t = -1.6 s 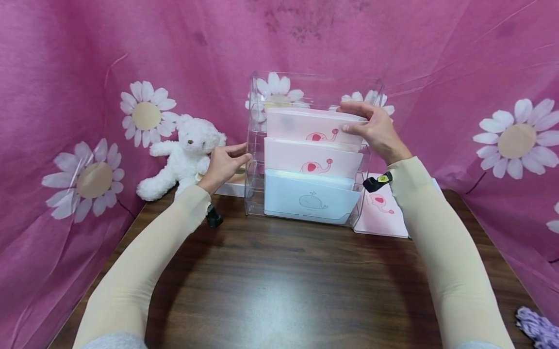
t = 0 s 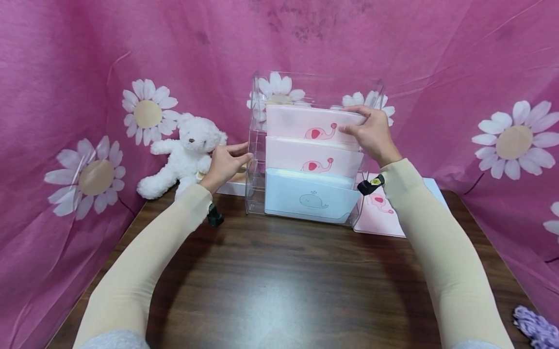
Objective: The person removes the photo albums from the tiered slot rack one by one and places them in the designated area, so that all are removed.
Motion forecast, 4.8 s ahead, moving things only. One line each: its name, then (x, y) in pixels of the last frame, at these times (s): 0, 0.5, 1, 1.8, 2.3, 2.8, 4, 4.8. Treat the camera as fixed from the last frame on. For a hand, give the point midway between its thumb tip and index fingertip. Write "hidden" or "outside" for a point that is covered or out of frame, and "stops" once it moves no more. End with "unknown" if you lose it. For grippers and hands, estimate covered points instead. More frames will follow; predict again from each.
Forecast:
pink elephant photo albums: (314, 127) (317, 122) (323, 110) (333, 96) (320, 126) (303, 163) (275, 214) (267, 230)
right hand: (347, 117) (352, 108) (364, 93) (379, 84) (364, 114) (345, 147) (308, 194) (295, 210)

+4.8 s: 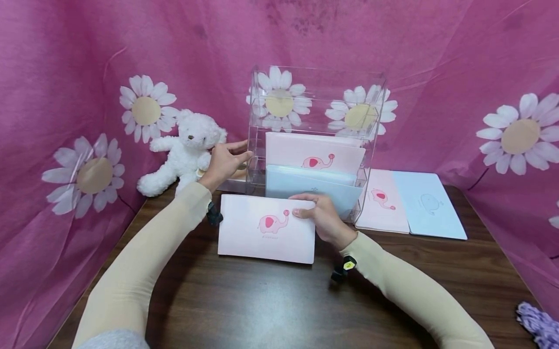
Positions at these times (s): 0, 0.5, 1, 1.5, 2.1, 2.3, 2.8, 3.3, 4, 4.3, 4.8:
pink elephant photo albums: (267, 228) (257, 233) (248, 238) (238, 242) (232, 245) stops
right hand: (296, 207) (286, 212) (278, 217) (269, 221) (265, 226) (265, 226) (263, 225) (264, 227) (267, 222) (267, 215) (271, 202)

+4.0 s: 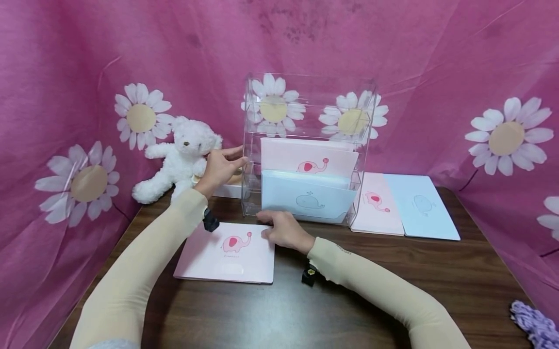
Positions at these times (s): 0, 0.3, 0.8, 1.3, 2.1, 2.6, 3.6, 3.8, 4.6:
right hand: (263, 226) (263, 219) (267, 206) (284, 181) (323, 141) (339, 129) (331, 146) stops

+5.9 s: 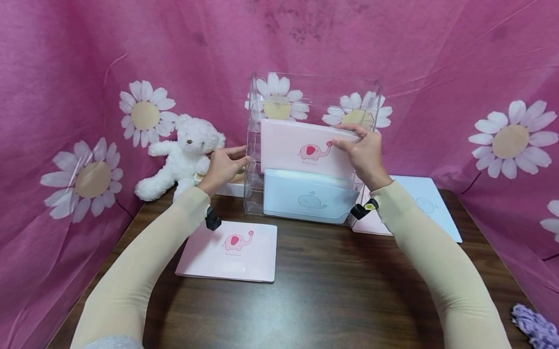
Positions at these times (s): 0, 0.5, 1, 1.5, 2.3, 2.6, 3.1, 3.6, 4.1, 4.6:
pink elephant photo albums: (309, 148) (317, 137) (327, 136) (323, 174) (326, 219) (328, 228) (330, 237) (331, 242) (328, 253) (326, 258)
right hand: (340, 131) (354, 119) (374, 122) (368, 155) (361, 195) (362, 203) (361, 211) (360, 217) (354, 225) (354, 231)

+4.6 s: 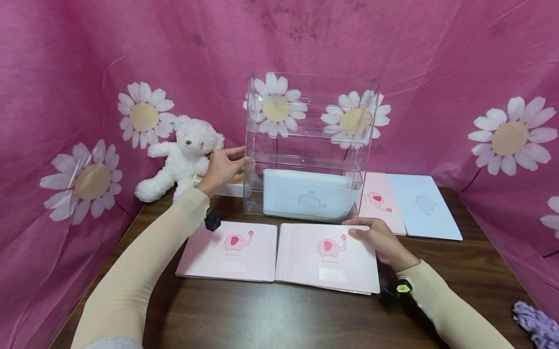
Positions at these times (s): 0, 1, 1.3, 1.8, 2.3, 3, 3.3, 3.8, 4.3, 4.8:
right hand: (354, 230) (342, 233) (340, 235) (341, 236) (343, 233) (348, 211) (352, 196) (348, 179) (342, 178) (333, 177)

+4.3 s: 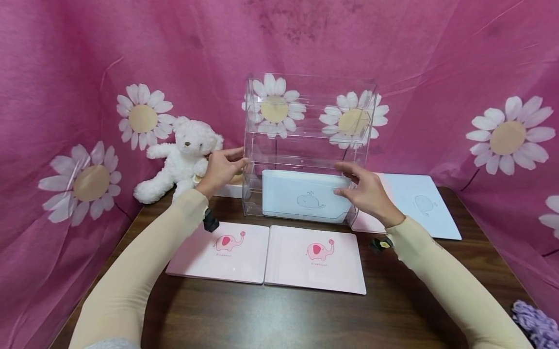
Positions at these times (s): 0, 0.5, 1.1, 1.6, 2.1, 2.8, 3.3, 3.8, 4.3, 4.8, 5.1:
blue whale photo albums: (307, 196) (306, 196) (298, 194) (298, 195) (298, 194) (298, 193) (300, 190) (303, 185) (310, 176) (331, 172) (356, 180)
right hand: (340, 178) (332, 178) (323, 181) (323, 181) (323, 181) (323, 180) (325, 177) (332, 170) (343, 161) (374, 155) (402, 161)

